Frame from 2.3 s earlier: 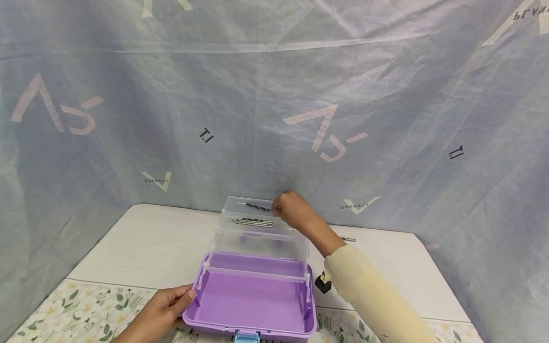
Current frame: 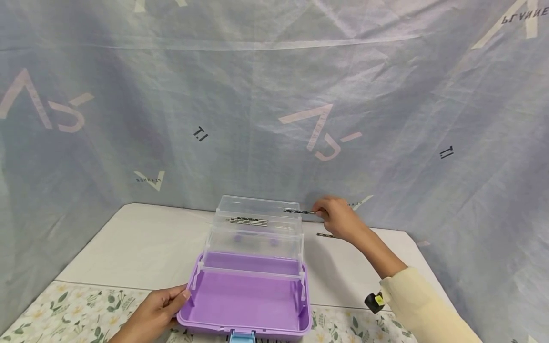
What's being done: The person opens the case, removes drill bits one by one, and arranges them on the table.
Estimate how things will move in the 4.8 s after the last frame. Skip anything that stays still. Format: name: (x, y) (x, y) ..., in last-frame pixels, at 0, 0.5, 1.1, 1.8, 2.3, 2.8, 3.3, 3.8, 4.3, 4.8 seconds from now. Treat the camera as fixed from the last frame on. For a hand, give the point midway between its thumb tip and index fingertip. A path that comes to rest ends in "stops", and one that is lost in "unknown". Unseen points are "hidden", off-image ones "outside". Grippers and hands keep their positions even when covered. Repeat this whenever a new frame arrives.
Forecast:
thick black and silver drill bit: (300, 212) (320, 218) (335, 237) (336, 245) stops
right hand: (316, 213) (334, 221) (349, 241) (348, 246) (345, 247) (346, 246) (347, 243) (344, 239) stops

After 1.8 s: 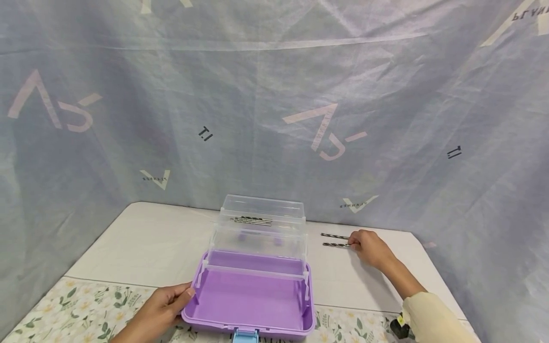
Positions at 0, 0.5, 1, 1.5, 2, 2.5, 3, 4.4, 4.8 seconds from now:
right hand: (352, 247) (349, 248) (351, 246) (351, 243) (348, 239) (346, 239) (345, 239) (328, 219) (320, 216)

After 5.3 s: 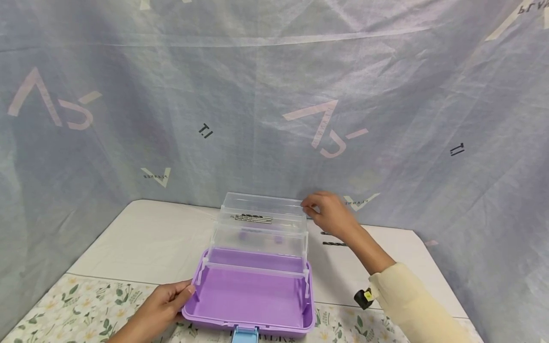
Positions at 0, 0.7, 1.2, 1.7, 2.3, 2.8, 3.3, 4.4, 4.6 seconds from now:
right hand: (304, 210) (273, 221) (262, 225) (264, 223) (267, 220) (267, 221) (267, 221) (273, 220) (277, 222)

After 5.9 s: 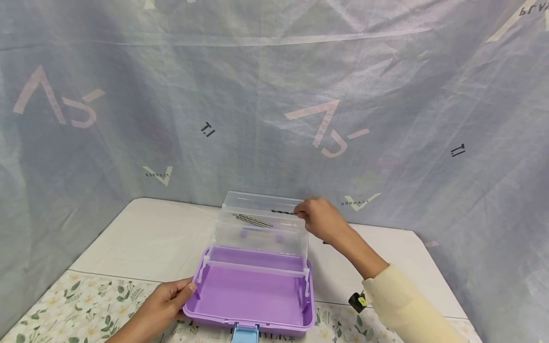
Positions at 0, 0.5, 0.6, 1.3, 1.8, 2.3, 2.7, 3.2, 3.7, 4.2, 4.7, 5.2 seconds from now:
shorter black and silver drill bit: (287, 212) (301, 216) (305, 217) (326, 225) (337, 234) (341, 249) stops
right hand: (299, 214) (315, 219) (318, 220) (338, 229) (346, 239) (350, 253) (352, 254) (351, 253) stops

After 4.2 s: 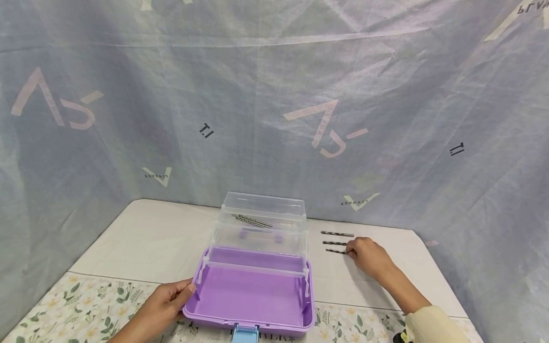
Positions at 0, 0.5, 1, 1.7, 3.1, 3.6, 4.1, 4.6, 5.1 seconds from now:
right hand: (349, 255) (348, 254) (347, 255) (346, 250) (306, 221) (289, 224) (273, 224) stops

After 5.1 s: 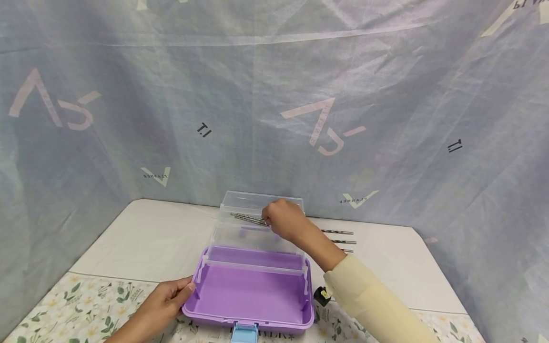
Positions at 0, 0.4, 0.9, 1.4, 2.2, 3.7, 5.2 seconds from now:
thin silver drill bit: (252, 218) (253, 218) (257, 216) (264, 212) (287, 214) (320, 229) (343, 257)
right hand: (272, 223) (271, 223) (271, 218) (280, 215) (303, 217) (335, 233) (358, 259)

